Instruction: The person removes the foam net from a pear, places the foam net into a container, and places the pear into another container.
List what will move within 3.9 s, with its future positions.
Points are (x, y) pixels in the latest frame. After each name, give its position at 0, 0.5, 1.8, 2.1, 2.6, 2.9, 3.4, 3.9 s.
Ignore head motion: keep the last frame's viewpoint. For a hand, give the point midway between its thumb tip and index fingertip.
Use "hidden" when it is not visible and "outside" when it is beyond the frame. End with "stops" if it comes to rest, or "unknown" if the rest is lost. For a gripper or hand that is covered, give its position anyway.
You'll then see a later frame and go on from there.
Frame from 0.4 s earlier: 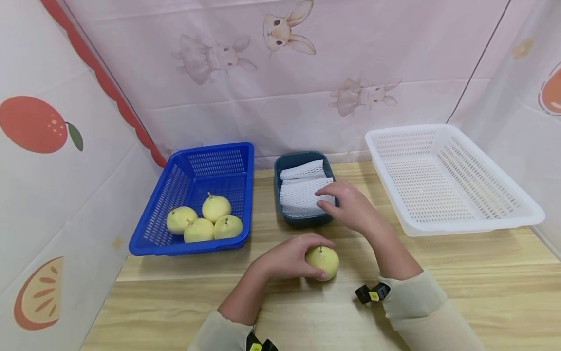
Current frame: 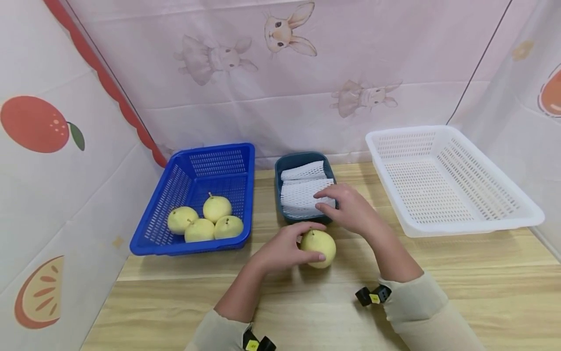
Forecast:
yellow pear: (318, 249) (307, 224) (263, 197) (218, 185) (188, 181) (196, 192) (197, 198) (200, 199)
left hand: (322, 241) (304, 212) (263, 187) (221, 174) (188, 171) (194, 185) (194, 189) (200, 161)
right hand: (311, 202) (305, 202) (259, 197) (233, 211) (223, 243) (224, 244) (226, 244) (245, 216)

